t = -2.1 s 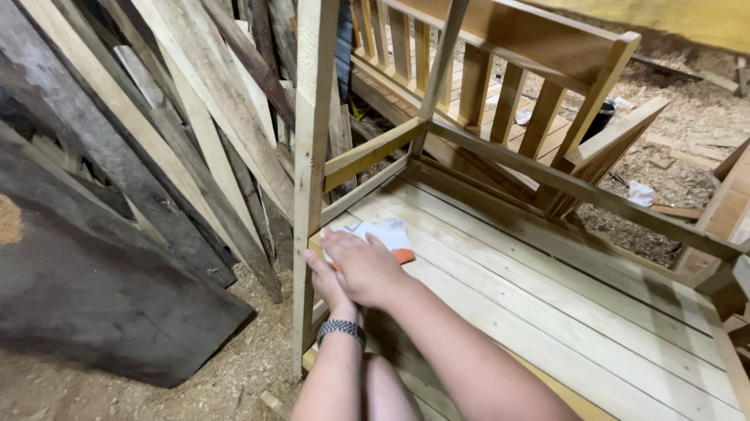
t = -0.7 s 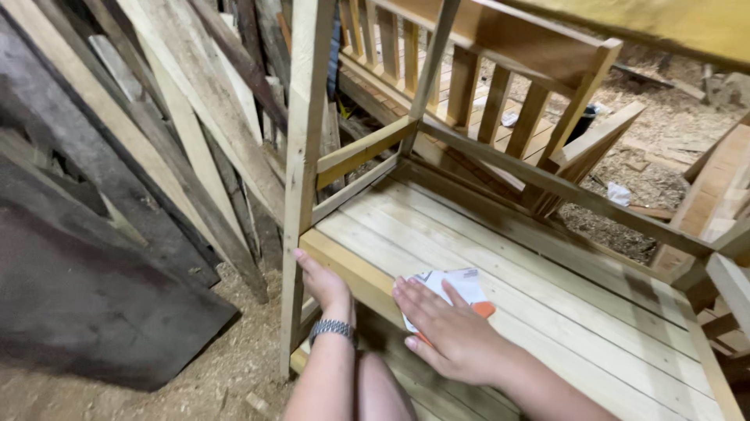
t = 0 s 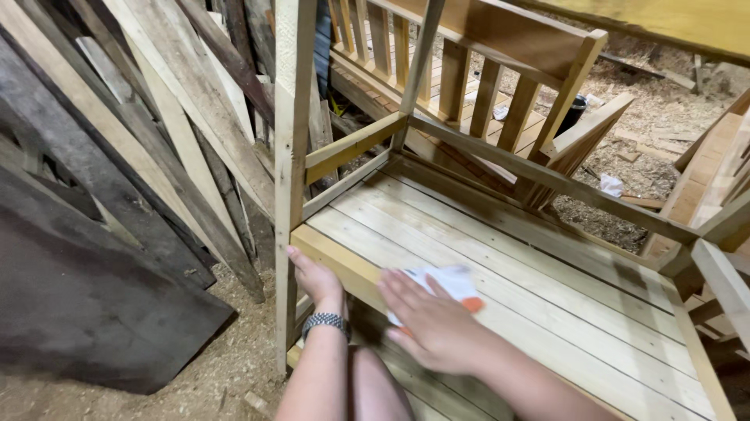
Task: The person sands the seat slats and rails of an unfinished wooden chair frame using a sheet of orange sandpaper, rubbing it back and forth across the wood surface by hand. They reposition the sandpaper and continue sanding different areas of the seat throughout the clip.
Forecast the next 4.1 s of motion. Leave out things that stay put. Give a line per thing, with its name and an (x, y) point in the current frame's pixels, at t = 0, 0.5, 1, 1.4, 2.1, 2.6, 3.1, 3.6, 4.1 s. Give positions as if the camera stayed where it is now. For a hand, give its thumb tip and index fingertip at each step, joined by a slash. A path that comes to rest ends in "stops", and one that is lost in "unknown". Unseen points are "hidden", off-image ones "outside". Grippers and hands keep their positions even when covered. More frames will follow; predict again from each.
orange sandpaper sheet with white back: (436, 294) (466, 316) (417, 283) (495, 333) (543, 366) (593, 399) (522, 360) (640, 400) (509, 315)
left hand: (284, 245)/(308, 242) (281, 243)/(300, 239) (318, 232)/(290, 247) (314, 236)/(287, 256) (313, 234)/(285, 255) (307, 235)/(283, 248) (304, 228)/(272, 257) (374, 257)/(336, 232) (504, 332)/(500, 314)
right hand: (388, 331)/(379, 280) (421, 352)/(409, 297) (371, 320)/(362, 273) (439, 376)/(427, 321) (478, 392)/(469, 336) outside/(520, 364) (463, 387)/(456, 337) outside/(624, 365) (585, 338)/(571, 308)

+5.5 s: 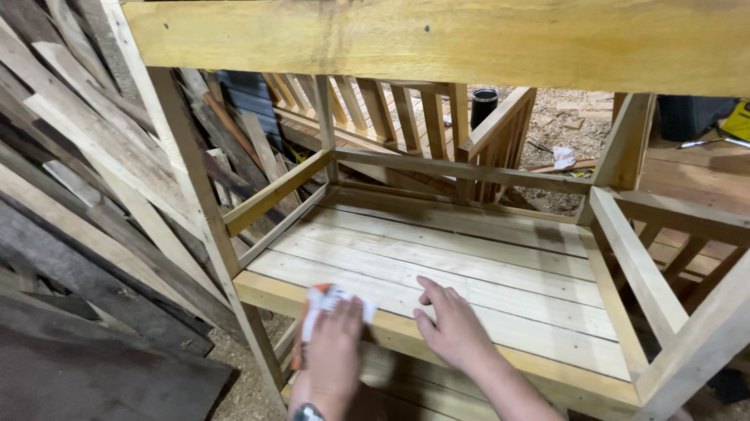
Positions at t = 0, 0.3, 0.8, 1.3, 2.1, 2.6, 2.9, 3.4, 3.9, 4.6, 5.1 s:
orange sandpaper sheet with white back: (330, 316) (319, 310) (313, 312) (299, 310) (316, 317) (308, 314) (315, 308) (301, 309) (320, 307) (281, 298) (272, 290)
left hand: (347, 328)/(359, 299) (333, 330)/(353, 296) (330, 331)/(355, 299) (324, 326)/(343, 297) (342, 332)/(360, 303) (336, 329)/(352, 296) (344, 326)/(353, 296) (348, 325)/(352, 294) (347, 320)/(356, 294) (303, 309)/(314, 288) (291, 299)/(306, 280)
right hand: (417, 312)/(421, 278) (419, 311)/(425, 273) (421, 311)/(424, 275) (419, 312)/(422, 277) (420, 311)/(422, 278) (409, 316)/(413, 283) (376, 339)/(381, 280) (369, 336)/(371, 276) stops

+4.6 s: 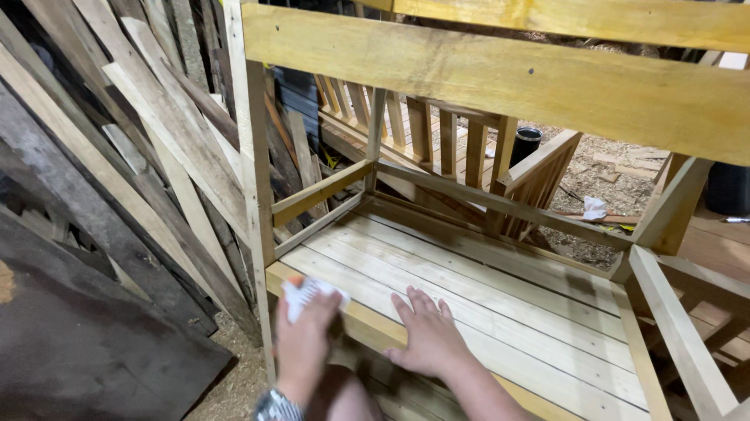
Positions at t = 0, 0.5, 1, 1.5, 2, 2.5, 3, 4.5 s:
orange sandpaper sheet with white back: (307, 299) (299, 290) (272, 283) (253, 286) (250, 287) (268, 294) (299, 307) (455, 299)
left hand: (326, 315)/(340, 296) (316, 302)/(333, 286) (292, 298)/(307, 276) (285, 288)/(287, 267) (287, 285)/(286, 279) (303, 294)/(305, 288) (328, 319)/(334, 295) (331, 268)/(327, 251)
right hand: (388, 356)/(398, 295) (390, 355)/(398, 294) (390, 355)/(398, 294) (389, 357)/(399, 296) (387, 357)/(398, 297) (388, 357)/(397, 298) (388, 358)/(397, 297) (470, 303)/(466, 280)

